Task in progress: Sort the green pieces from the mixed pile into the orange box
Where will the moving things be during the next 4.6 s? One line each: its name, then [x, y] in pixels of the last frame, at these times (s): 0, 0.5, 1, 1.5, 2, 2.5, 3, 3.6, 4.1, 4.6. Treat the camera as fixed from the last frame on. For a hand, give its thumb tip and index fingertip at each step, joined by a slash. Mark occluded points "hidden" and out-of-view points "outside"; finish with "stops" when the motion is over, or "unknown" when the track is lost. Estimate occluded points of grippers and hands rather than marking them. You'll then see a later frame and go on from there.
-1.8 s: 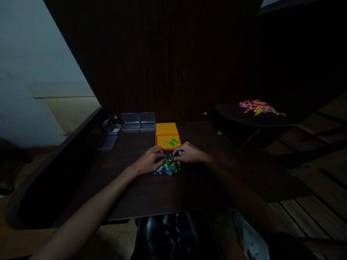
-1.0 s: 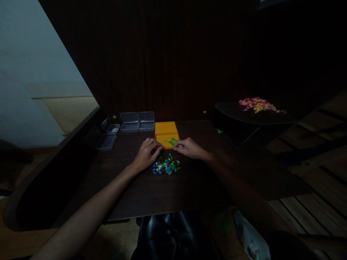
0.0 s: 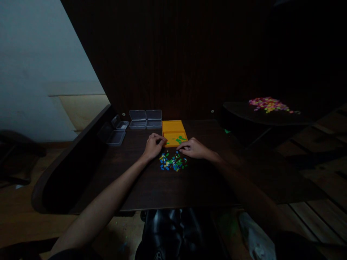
small green brick: hidden hidden [166, 153] [165, 138] [167, 140] [165, 138] [167, 140] stops
green plastic piece: hidden hidden hidden hidden hidden hidden hidden hidden [180, 158] [179, 150]
left hand: [164, 140]/[166, 141] [168, 155]/[166, 155] [167, 156]/[167, 157] [165, 137]/[164, 139] [166, 140]/[166, 142] [162, 137]/[165, 138] [168, 156]/[172, 157] [163, 152]/[169, 150] [169, 155]/[173, 155] [172, 157]/[176, 157]
right hand: [180, 151]/[176, 151] [182, 156]/[178, 157] [180, 156]/[176, 157] [178, 145]/[176, 145] [184, 137]/[183, 138] [187, 137]/[185, 138] [181, 159]/[180, 159] [180, 158]/[180, 159] [181, 161]/[180, 161] [179, 152]/[180, 153]

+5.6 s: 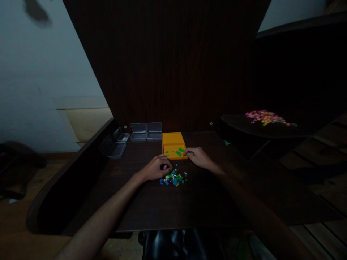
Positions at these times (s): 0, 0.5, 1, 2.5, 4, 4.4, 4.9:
green plastic piece: hidden hidden hidden hidden [176, 168] [176, 163] [183, 147]
right hand: [187, 154]/[182, 155] [186, 154]/[181, 155] [177, 170]/[175, 170] [178, 173]/[177, 173] [174, 165]/[176, 165] [174, 164]/[177, 163] [183, 147]/[182, 148]

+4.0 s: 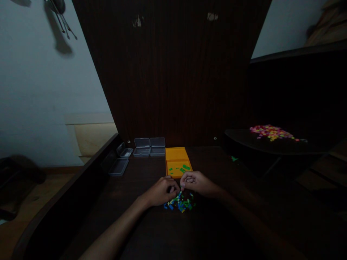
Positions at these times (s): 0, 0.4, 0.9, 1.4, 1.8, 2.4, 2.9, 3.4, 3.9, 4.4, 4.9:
green plastic piece: [182, 188] [182, 183] [188, 164] [186, 164] hidden hidden hidden hidden hidden hidden hidden
left hand: [176, 193]/[180, 194] [176, 193]/[180, 195] [178, 191]/[180, 194] [171, 174]/[173, 175] [167, 166]/[169, 167] [170, 165]/[172, 167] [165, 159]/[169, 160] [173, 193]/[179, 193] [171, 194]/[178, 194] [169, 193]/[175, 196] [168, 192]/[175, 196]
right hand: [180, 186]/[182, 185] [180, 184]/[182, 183] [188, 164]/[186, 164] [187, 166]/[185, 165] [185, 169]/[183, 169] [180, 195]/[176, 196] [181, 196]/[180, 197] [179, 165]/[178, 165] [181, 171]/[177, 170] [187, 197]/[183, 199] [186, 198]/[181, 199]

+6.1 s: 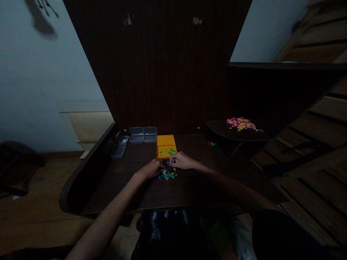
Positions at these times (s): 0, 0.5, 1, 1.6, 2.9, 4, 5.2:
left hand: [161, 170]/[166, 173] [160, 168]/[167, 166] [161, 169]/[167, 167] [161, 169]/[168, 164] [159, 167]/[162, 164] [161, 167]/[165, 169] [162, 151]/[166, 147]
right hand: [172, 165]/[170, 165] [171, 162]/[171, 162] [173, 154]/[170, 153] [169, 149]/[167, 149] [166, 171]/[164, 171] [166, 154]/[164, 155] [179, 153]/[177, 154]

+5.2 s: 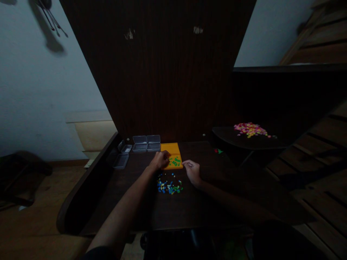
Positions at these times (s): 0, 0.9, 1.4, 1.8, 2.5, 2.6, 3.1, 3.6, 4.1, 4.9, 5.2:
left hand: [166, 160]/[170, 156] [162, 161]/[167, 157] [156, 159]/[161, 160] [155, 169]/[160, 171] [157, 166]/[160, 168] [157, 166]/[160, 169] [168, 179]/[169, 178] [174, 189]/[178, 184] [175, 189]/[179, 184] [171, 184]/[174, 183] [171, 183]/[175, 181]
right hand: [185, 163]/[182, 164] [185, 163]/[182, 164] [179, 177]/[176, 177] [180, 184]/[178, 183] [180, 182]/[179, 182] [181, 183]/[180, 182] [179, 183]/[178, 182] [183, 184]/[181, 183] [184, 180]/[181, 180] stops

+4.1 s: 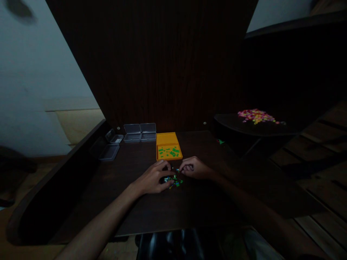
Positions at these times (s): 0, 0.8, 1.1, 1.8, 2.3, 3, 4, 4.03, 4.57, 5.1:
left hand: [173, 182]/[177, 176] [168, 177]/[172, 176] [168, 176]/[173, 173] [169, 174]/[173, 174] [169, 173]/[170, 174] [171, 173]/[175, 173] [174, 178]/[178, 178] stops
right hand: [183, 172]/[179, 173] [183, 172]/[179, 173] [183, 172]/[179, 172] [179, 173]/[179, 173] [179, 172]/[180, 173] [179, 171]/[179, 173] [182, 162]/[181, 163] [182, 161]/[182, 162] [179, 147]/[178, 148] [179, 146]/[177, 146]

